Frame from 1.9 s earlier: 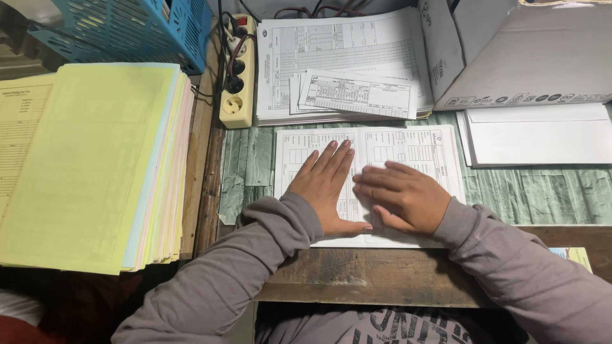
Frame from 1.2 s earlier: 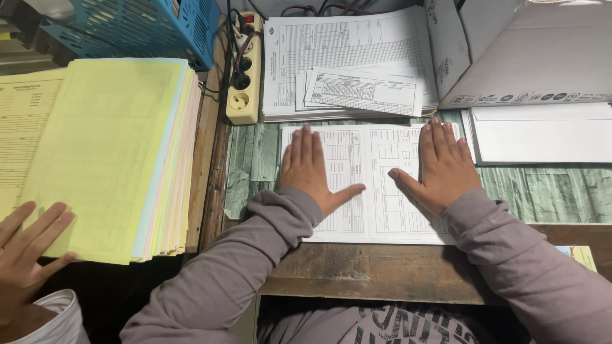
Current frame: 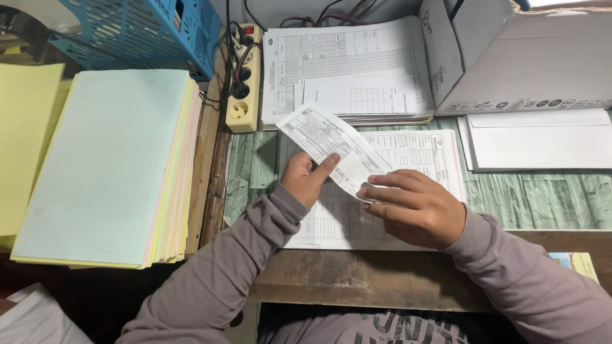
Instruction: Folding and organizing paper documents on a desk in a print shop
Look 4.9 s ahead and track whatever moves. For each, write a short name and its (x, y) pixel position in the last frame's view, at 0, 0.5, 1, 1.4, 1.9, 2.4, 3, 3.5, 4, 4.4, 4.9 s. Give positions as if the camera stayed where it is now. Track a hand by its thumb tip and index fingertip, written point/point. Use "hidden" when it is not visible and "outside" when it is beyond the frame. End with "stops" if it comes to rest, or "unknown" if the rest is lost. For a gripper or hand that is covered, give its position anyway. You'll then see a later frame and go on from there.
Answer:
white form with dense grid: (335, 151) (340, 160) (338, 179) (333, 180) (345, 186) (352, 179) (369, 174) (379, 152) (386, 145) (382, 142) (374, 190)
left hand: (341, 150)/(342, 164) (365, 195)/(360, 178) (376, 239)/(391, 223) (362, 239)/(362, 150) (363, 255)/(370, 184) (365, 227)/(369, 173) (367, 199)/(368, 166) (344, 167)/(338, 156) (332, 164)/(330, 150) (300, 147)/(289, 119) (290, 179)/(302, 171)
right hand: (378, 211)/(365, 210) (375, 202)/(386, 141) (368, 224)/(374, 155) (374, 210)/(375, 169) (381, 206)/(395, 198) (385, 195)/(393, 190) (397, 175)/(405, 169) (423, 152)/(428, 140) (443, 150)/(451, 139) (460, 142)/(476, 122) (455, 192)/(432, 159)

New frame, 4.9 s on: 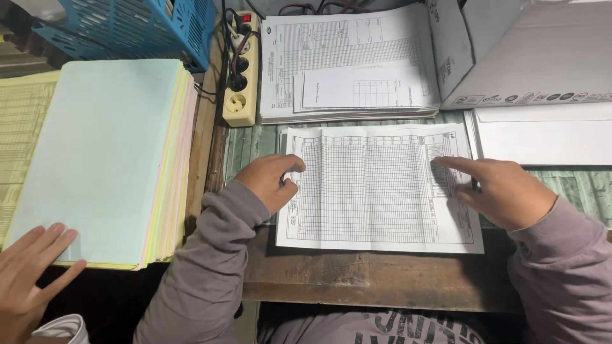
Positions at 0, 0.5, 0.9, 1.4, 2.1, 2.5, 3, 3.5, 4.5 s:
left hand: (290, 178)/(302, 170) (315, 177)/(292, 176) (318, 180)/(319, 153) (340, 188)/(358, 181) (368, 183)/(337, 159) (360, 179)/(373, 157) (351, 180)/(315, 134) (377, 236)/(370, 176) (339, 243)/(314, 163)
right hand: (460, 192)/(437, 157) (441, 189)/(434, 158) (408, 186)/(421, 149) (402, 186)/(378, 173) (379, 180)/(398, 149) (386, 173)/(376, 150) (381, 181)/(404, 138) (394, 174)/(415, 136) (394, 242)/(394, 179)

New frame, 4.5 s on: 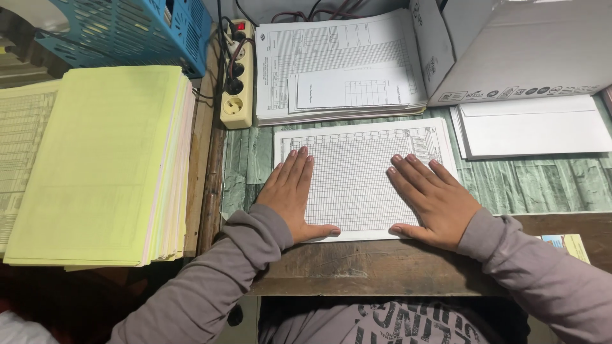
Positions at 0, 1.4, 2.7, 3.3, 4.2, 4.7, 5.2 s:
white form with two small tables: (354, 89) (354, 89) (354, 89) (354, 89) (355, 85) (375, 73) (462, 84)
left hand: (338, 235)/(311, 159) (399, 196)/(403, 141) (382, 198)/(383, 151) (331, 189)/(325, 133) (346, 103)/(353, 96) (344, 86)/(338, 82) (419, 142)/(411, 125)
right hand: (390, 232)/(387, 171) (407, 231)/(404, 176) (366, 176)/(373, 128) (365, 175)/(370, 134) (394, 149)/(378, 129) (418, 131)/(399, 120) (420, 154)/(428, 115)

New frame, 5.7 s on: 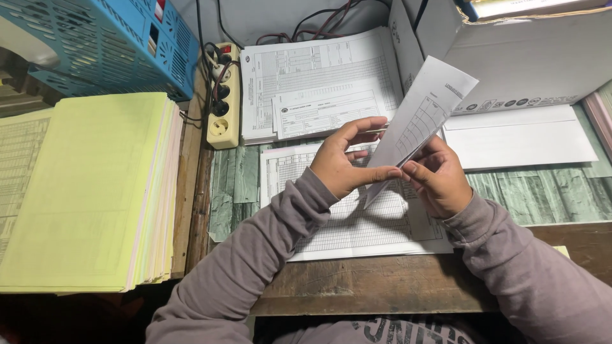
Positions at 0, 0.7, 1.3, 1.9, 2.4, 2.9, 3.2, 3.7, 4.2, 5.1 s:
white form with two small tables: (421, 122) (413, 127) (408, 129) (420, 130) (418, 129) (379, 89) (352, 156) (346, 191) (339, 193) (341, 205)
left hand: (400, 176)/(385, 122) (398, 178)/(384, 118) (397, 185)/(383, 120) (389, 173)/(378, 122) (388, 178)/(371, 129) (283, 96)/(246, 61) (279, 171)/(237, 89) (276, 207)/(255, 138) (277, 200)/(273, 143) (348, 236)/(345, 175)
right hand: (402, 164)/(406, 142) (397, 161)/(401, 147) (397, 162)/(403, 148) (406, 160)/(406, 137) (403, 161)/(405, 140) (461, 117)/(493, 102) (439, 157)/(468, 87) (417, 194)/(404, 169) (396, 199)/(401, 175) (344, 207)/(346, 161)

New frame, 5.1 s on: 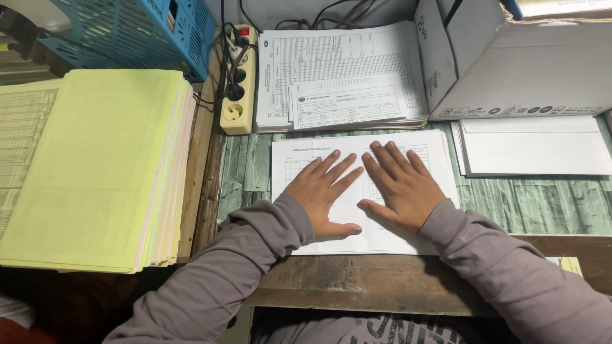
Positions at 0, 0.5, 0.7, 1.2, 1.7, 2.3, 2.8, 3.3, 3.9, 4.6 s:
white form with round logos: (347, 105) (347, 105) (347, 105) (347, 105) (347, 105) (346, 104) (349, 106) (401, 138) (368, 150) (350, 170)
left hand: (362, 232)/(361, 170) (350, 181)/(303, 140) (366, 211)/(369, 166) (364, 197)/(312, 148) (362, 210)/(361, 168) (321, 138)/(322, 123) (306, 130)/(312, 120) (349, 167)/(354, 167) (330, 156)/(291, 115) (338, 168)/(336, 148)
right hand: (358, 202)/(363, 156) (381, 178)/(401, 141) (365, 200)/(364, 159) (375, 180)/(404, 142) (372, 186)/(384, 145) (379, 186)/(385, 147) (382, 186)/(385, 149) (475, 130)/(431, 130) (431, 148)/(436, 142) (400, 180)/(409, 200)

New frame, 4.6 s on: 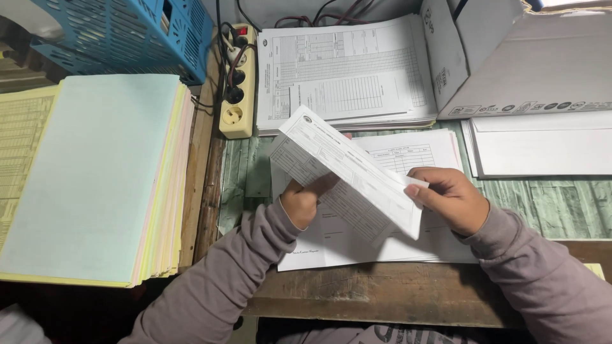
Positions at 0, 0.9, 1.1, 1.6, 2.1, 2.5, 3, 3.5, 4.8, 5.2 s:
white form with round logos: (352, 177) (362, 168) (372, 150) (371, 201) (369, 197) stops
left hand: (340, 175)/(338, 153) (346, 190)/(337, 147) (328, 170)/(322, 150) (292, 212)/(273, 142) (297, 204)/(296, 164) (316, 200)/(294, 175) (329, 204)/(352, 195) (369, 224)/(348, 167) (349, 204)/(300, 153) (348, 182)/(316, 151)
right hand: (406, 186)/(416, 207) (399, 179)/(393, 187) (422, 156)/(412, 161) (459, 208)/(462, 144) (444, 199)/(427, 176) (397, 200)/(426, 175) (395, 196)/(369, 176) (362, 209)/(372, 160) (401, 174)/(409, 132) (402, 129)/(393, 117)

